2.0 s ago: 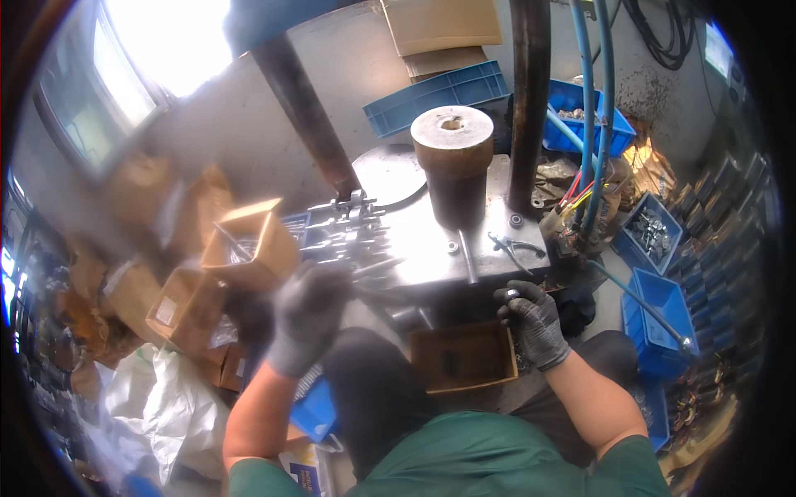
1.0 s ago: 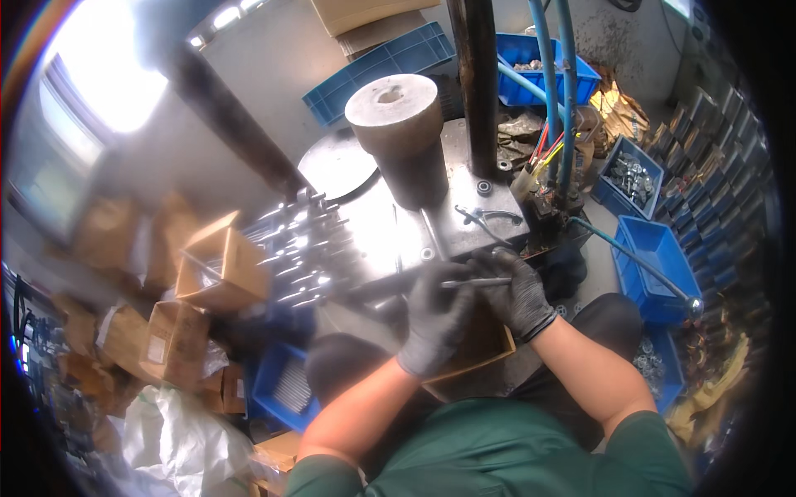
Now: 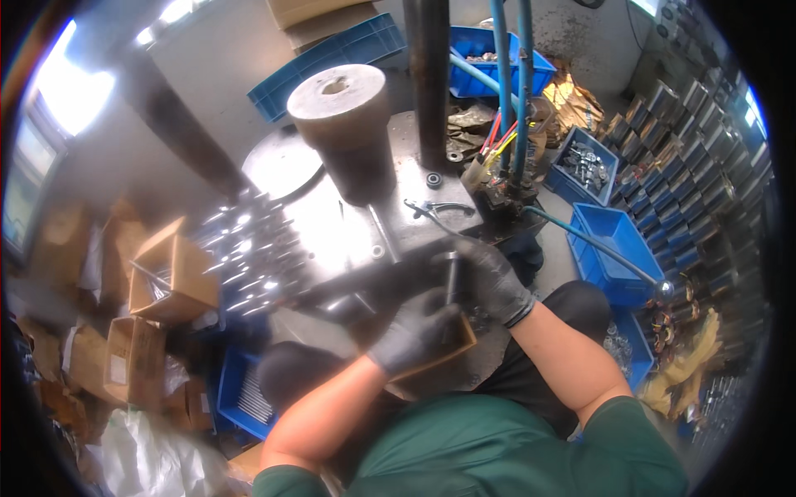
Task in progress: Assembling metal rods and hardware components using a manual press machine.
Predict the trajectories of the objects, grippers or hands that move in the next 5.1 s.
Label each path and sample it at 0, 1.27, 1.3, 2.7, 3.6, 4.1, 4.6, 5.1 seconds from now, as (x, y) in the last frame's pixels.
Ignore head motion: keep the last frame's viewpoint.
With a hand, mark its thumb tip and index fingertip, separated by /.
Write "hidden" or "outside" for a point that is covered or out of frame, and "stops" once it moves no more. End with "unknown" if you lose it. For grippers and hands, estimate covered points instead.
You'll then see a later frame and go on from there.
steel shaft rod: (451, 286) hidden hidden hidden hidden hidden (445, 288) (433, 301)
small ring bearing: (453, 256) hidden hidden hidden hidden hidden (443, 295) (427, 291)
round slotted metal rotor: hidden hidden hidden hidden (639, 352) (494, 291) (425, 233) (363, 69)
left hand: (457, 311)/(458, 305) (422, 324)/(424, 310) (420, 329)/(421, 316) (381, 343)/(379, 336) (433, 340)/(432, 327) (483, 348)/(488, 325) (453, 319)/(461, 307) (449, 309)/(455, 312)
right hand: (461, 243)/(444, 244) (580, 336)/(590, 315) (585, 340)/(592, 324) (582, 362)/(590, 365) (648, 353)/(632, 344) (487, 329)/(497, 256) (430, 239)/(435, 194) (371, 90)/(374, 53)

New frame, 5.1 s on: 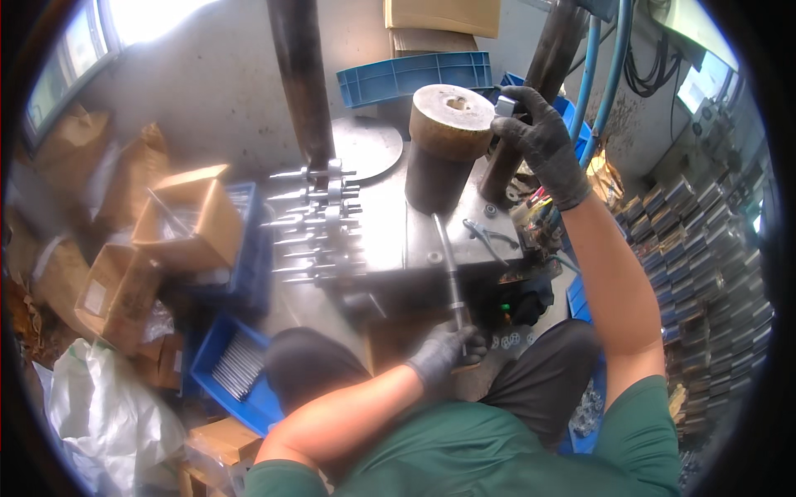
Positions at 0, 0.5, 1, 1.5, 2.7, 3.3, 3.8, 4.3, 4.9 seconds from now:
steel shaft rod: (459, 317) (456, 286) (449, 291) (409, 91) (438, 35) (441, 39) stops
small ring bearing: (456, 307) (453, 276) (447, 280) hidden (437, 51) (440, 53) (440, 54) (437, 62) (441, 62)
round slotted metal rotor: (506, 107) (460, 100) stops
blue press lever with ball knob: (572, 267) (572, 267) (572, 267) (609, 267) (591, 285) (573, 319) (576, 316) (597, 286) (586, 298)
left hand: (473, 328)/(476, 332) (464, 292)/(465, 289) (460, 295)/(454, 277) (455, 132)/(443, 103) (444, 68)/(443, 56) (452, 76)/(450, 77) stops
right hand: (495, 123)/(501, 93) (456, 103)/(463, 90) (600, 283)/(598, 262) (646, 247)/(654, 238) (614, 310)/(617, 289) (580, 380)/(588, 381) (583, 377)/(593, 378) (628, 301)/(634, 286) (610, 350)/(608, 336)

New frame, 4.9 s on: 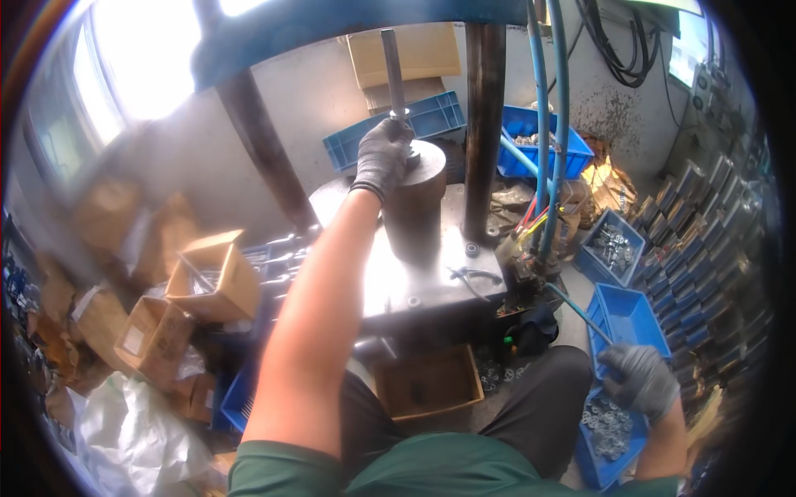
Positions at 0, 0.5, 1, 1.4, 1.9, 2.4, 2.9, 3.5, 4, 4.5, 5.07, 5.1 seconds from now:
steel shaft rod: (397, 94) (400, 96) (400, 99) (399, 103) (400, 104) (395, 102) (442, 266) (441, 330) (326, 324) (312, 314) (316, 323) (316, 323)
round slotted metal rotor: (409, 158) (409, 158) (409, 158) (409, 158) (409, 158) (408, 159) (432, 267) (449, 364) (357, 339) (333, 313) (332, 322) (332, 322)
blue press lever with ball knob: (588, 322) (588, 334) (589, 337) (592, 330) (596, 321) (598, 247) (602, 256) (604, 288) (605, 306) (599, 313) stops
left hand: (412, 129)/(411, 126) (414, 124)/(413, 129) (407, 115)/(407, 118) (407, 123)/(407, 122) (408, 124)/(408, 122) (406, 122)/(406, 119) (448, 287)/(467, 296) (442, 322)/(452, 337) (316, 314)/(321, 312) (320, 322)/(321, 316) (402, 319)/(406, 305) (401, 319)/(405, 305)
right hand: (609, 377)/(607, 362) (594, 404)/(601, 396) (597, 410)/(603, 407) (605, 390)/(604, 378) (625, 354)/(625, 339) (611, 162)/(612, 158) (622, 184)/(622, 179) (643, 259)/(643, 247) (639, 297)/(640, 280) (624, 323)/(626, 302) (433, 316)/(422, 303) (433, 315)/(422, 302)

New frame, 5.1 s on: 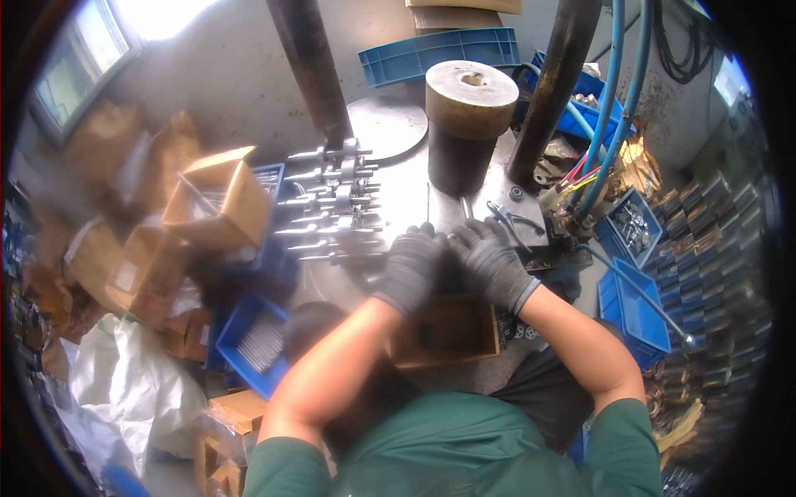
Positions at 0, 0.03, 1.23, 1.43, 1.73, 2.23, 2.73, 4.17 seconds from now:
steel shaft rod: (428, 211) (428, 211) (512, 261) (522, 283) (522, 284) (480, 257) (430, 267) hidden
small ring bearing: hidden hidden hidden (549, 243) (557, 239) (543, 243) (537, 265) hidden
left hand: (426, 258)/(431, 243) (425, 258)/(431, 243) (526, 291)/(529, 279) (521, 313)/(520, 304) (521, 316)/(519, 309) (497, 287)/(498, 264) (436, 288)/(440, 272) (440, 315)/(448, 292)
right hand: (463, 259)/(453, 243) (463, 257)/(452, 242) (527, 256)/(526, 248) (543, 253)/(539, 238) (549, 250)/(542, 232) (551, 249)/(545, 232) (551, 253)/(542, 244) (583, 456)/(581, 455)

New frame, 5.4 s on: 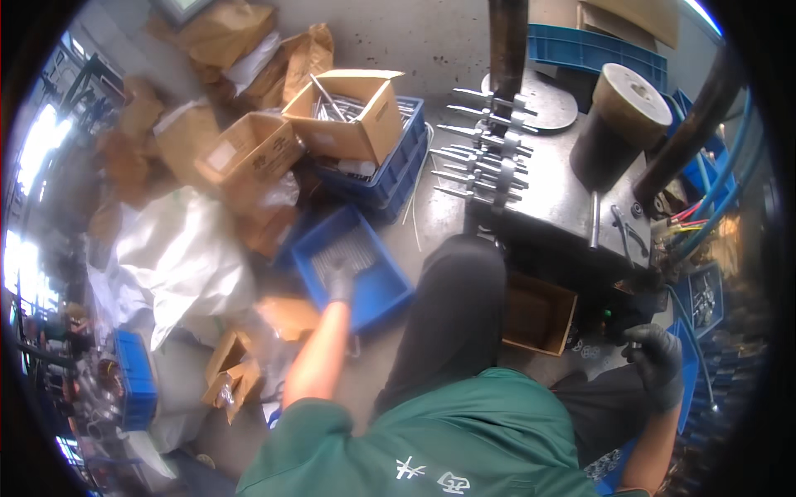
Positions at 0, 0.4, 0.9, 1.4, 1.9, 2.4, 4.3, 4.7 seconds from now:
small ring bearing: hidden hidden hidden hidden hidden (604, 293) (633, 280) hidden
steel shaft rod: hidden hidden hidden hidden hidden (381, 220) (606, 298) hidden
left hand: (357, 257)/(355, 252) (395, 274)/(389, 275) (390, 269)/(386, 281) (378, 249)/(380, 252) (387, 253)/(387, 248) (388, 233)/(386, 218) (597, 318)/(600, 314) (577, 308)/(590, 293)
right hand: (637, 359)/(637, 342) (593, 330)/(590, 321) (601, 337)/(597, 330) (596, 336)/(593, 330) (595, 338)/(593, 331) (600, 300)/(599, 291) (641, 278)/(630, 269) (642, 333)/(652, 312)

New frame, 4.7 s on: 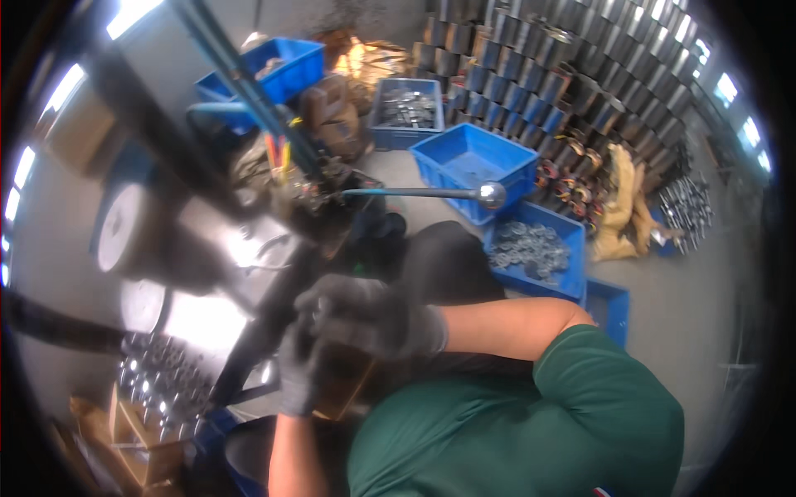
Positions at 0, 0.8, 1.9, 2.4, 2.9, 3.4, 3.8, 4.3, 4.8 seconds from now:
small ring bearing: hidden hidden hidden hidden hidden hidden (325, 314) (295, 297) (293, 296)
steel shaft rod: hidden hidden hidden hidden hidden (328, 322) (331, 318) (305, 303) (301, 301)
round slotted metal rotor: hidden hidden hidden hidden (525, 238) (257, 322) (111, 214) (124, 202) (120, 215)
left hand: (324, 341)/(315, 318) (332, 370)/(325, 363) (334, 377)/(328, 371) (342, 364)/(336, 361) (356, 345)/(351, 332) (337, 326)/(341, 309) (342, 319)/(344, 312) (310, 303)/(317, 299) (311, 303)/(294, 287)
right hand: (332, 323)/(310, 305) (538, 279)/(538, 276) (532, 262)/(544, 260) (549, 259)/(555, 253) (562, 238)/(533, 224) (278, 323)/(261, 280) (127, 204)/(134, 165) (132, 203)/(133, 176) (250, 200)/(230, 184)

